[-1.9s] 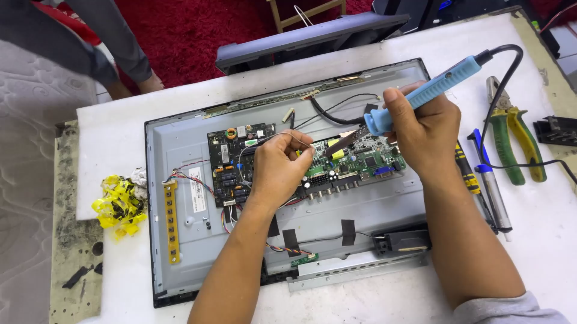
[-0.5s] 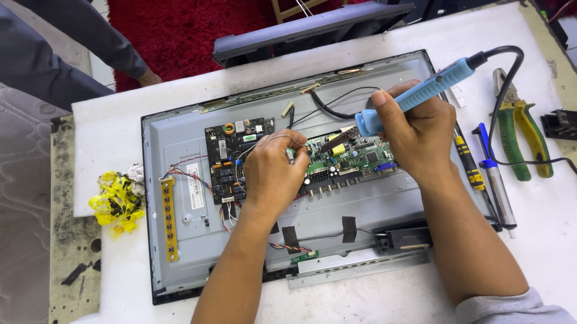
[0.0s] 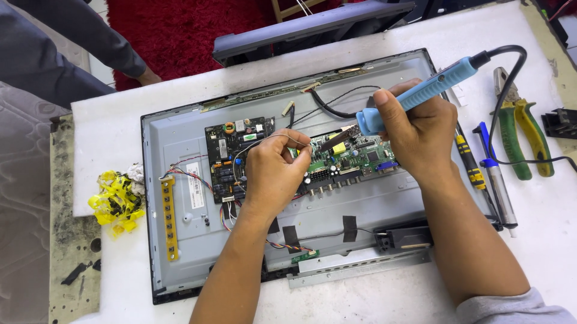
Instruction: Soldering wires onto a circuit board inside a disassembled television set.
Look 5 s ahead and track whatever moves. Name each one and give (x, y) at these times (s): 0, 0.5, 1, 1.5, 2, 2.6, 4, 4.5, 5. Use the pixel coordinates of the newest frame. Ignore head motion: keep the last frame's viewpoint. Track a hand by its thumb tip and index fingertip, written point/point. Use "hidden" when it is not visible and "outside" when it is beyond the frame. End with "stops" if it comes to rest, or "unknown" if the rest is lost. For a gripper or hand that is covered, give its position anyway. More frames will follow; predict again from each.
light blue soldering iron: (408, 100) (409, 100) (409, 98) (412, 100) (416, 103) (405, 113) (401, 126) (398, 129) (391, 130)
left hand: (304, 154)/(309, 149) (304, 151)/(308, 147) (303, 155)/(310, 151) (302, 155)/(307, 152) (308, 157)/(310, 155) (308, 159)/(311, 159) (301, 159)/(305, 158) (305, 161)/(309, 161) (306, 163)/(309, 163)
right hand: (380, 88)/(380, 100) (380, 92)/(379, 104) (382, 88)/(381, 103) (383, 91)/(383, 108) (384, 95)/(387, 119) (373, 108)/(378, 124) (368, 119)/(379, 138) (363, 124)/(375, 140) (359, 123)/(371, 142)

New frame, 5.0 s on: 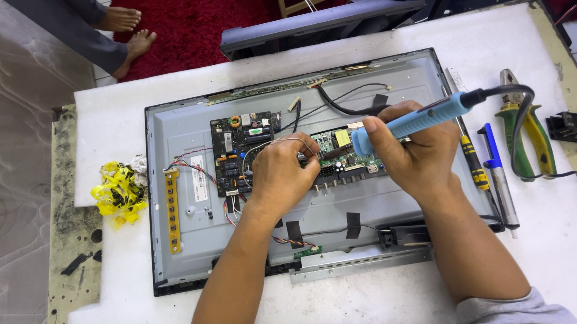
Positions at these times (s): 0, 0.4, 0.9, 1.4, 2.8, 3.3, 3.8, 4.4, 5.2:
light blue soldering iron: (401, 126) (401, 127) (408, 123) (414, 122) (406, 128) (407, 128) (409, 129) (405, 128) (401, 130)
right hand: (369, 119)/(380, 138) (368, 119)/(381, 140) (376, 114)/(386, 133) (380, 113)/(393, 138) (374, 118)/(385, 137) (376, 118)/(386, 137) (376, 119)/(386, 138) (371, 118)/(386, 141) (368, 118)/(385, 143)

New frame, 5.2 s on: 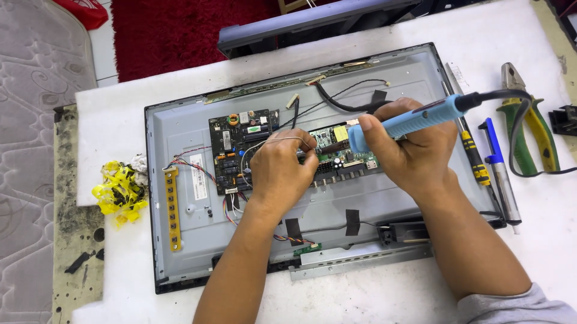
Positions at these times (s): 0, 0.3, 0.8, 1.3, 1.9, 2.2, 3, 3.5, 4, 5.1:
light blue soldering iron: (397, 125) (422, 114) (413, 113) (409, 115) (402, 118) (402, 117) (399, 120) (398, 122) (398, 124) (395, 126)
left hand: (308, 154)/(312, 150) (308, 145)/(300, 160) (315, 144)/(311, 153) (313, 145)/(315, 147) (312, 147)/(315, 145) (311, 145)/(313, 145) (314, 147)/(317, 144) (310, 147)/(314, 145) stops
right hand: (364, 114)/(381, 139) (386, 103)/(402, 133) (380, 102)/(392, 123) (377, 105)/(389, 124) (370, 108)/(382, 125) (371, 109)/(384, 126) (366, 110)/(377, 127) (364, 112)/(377, 134) (363, 114)/(378, 140) (361, 116)/(378, 144)

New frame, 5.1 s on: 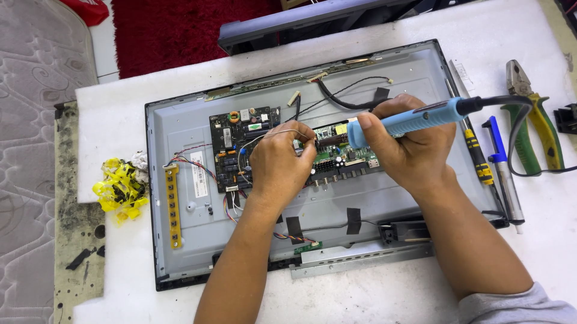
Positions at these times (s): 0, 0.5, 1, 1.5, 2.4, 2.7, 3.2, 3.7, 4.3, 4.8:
light blue soldering iron: (398, 124) (398, 125) (404, 122) (407, 122) (409, 120) (405, 120) (406, 120) (413, 119) (404, 119) (403, 118)
left hand: (307, 146)/(311, 141) (310, 147)/(314, 146) (316, 145)/(319, 145) (321, 147)/(323, 146) (319, 147)/(323, 146) (317, 146)/(320, 145) (318, 146)/(321, 145) (320, 147)/(323, 147) (316, 139)/(318, 140) (316, 141)/(318, 146)
right hand: (363, 114)/(380, 142) (363, 114)/(382, 142) (369, 112)/(390, 140) (373, 110)/(390, 139) (373, 109)/(387, 133) (370, 108)/(386, 134) (370, 110)/(385, 135) (377, 108)/(390, 135) (369, 109)/(381, 125) (369, 110)/(381, 127)

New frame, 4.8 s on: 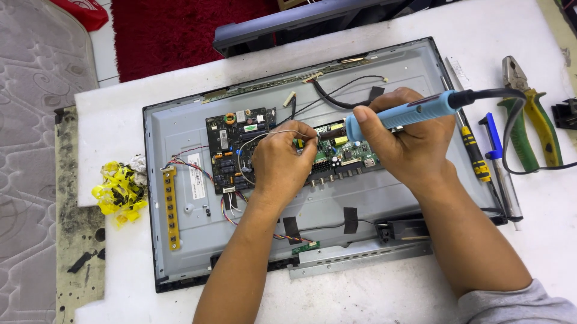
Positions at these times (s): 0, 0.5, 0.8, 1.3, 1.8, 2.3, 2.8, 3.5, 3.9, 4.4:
light blue soldering iron: (394, 116) (393, 119) (396, 118) (398, 118) (400, 116) (396, 116) (398, 117) (380, 146) (361, 156) (347, 153)
right hand: (359, 109)/(373, 126) (358, 108)/(372, 129) (361, 108)/(376, 129) (364, 107)/(376, 128) (364, 107)/(383, 132) (361, 107)/(380, 132) (363, 109)/(377, 131) (346, 130)/(366, 130) (323, 146)/(348, 139) (313, 148)/(338, 140)

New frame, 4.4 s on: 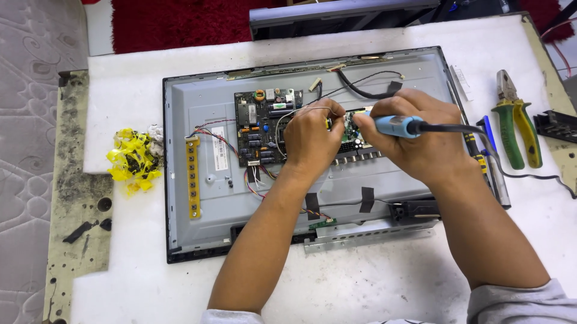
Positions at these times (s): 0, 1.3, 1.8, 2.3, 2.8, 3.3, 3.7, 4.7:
light blue soldering iron: (388, 125) (407, 117) (420, 114) (421, 113) (418, 113) (420, 110) (441, 92) (439, 86)
thin silver solder wire: (298, 111) (298, 109) (297, 111) (299, 109) (299, 110) (299, 110) (296, 103) (294, 99)
left hand: (338, 120)/(341, 116) (345, 122)/(346, 124) (340, 121)/(341, 120) (342, 121)/(343, 124) (340, 122)/(343, 121) (337, 120)/(341, 120) (340, 109)/(339, 109) (338, 108)/(340, 105)
right hand: (356, 119)/(379, 114) (377, 105)/(395, 108) (390, 100)/(403, 106) (392, 100)/(404, 107) (390, 100)/(401, 106) (394, 97)/(406, 104) (414, 78)/(419, 90) (413, 74)/(415, 89)

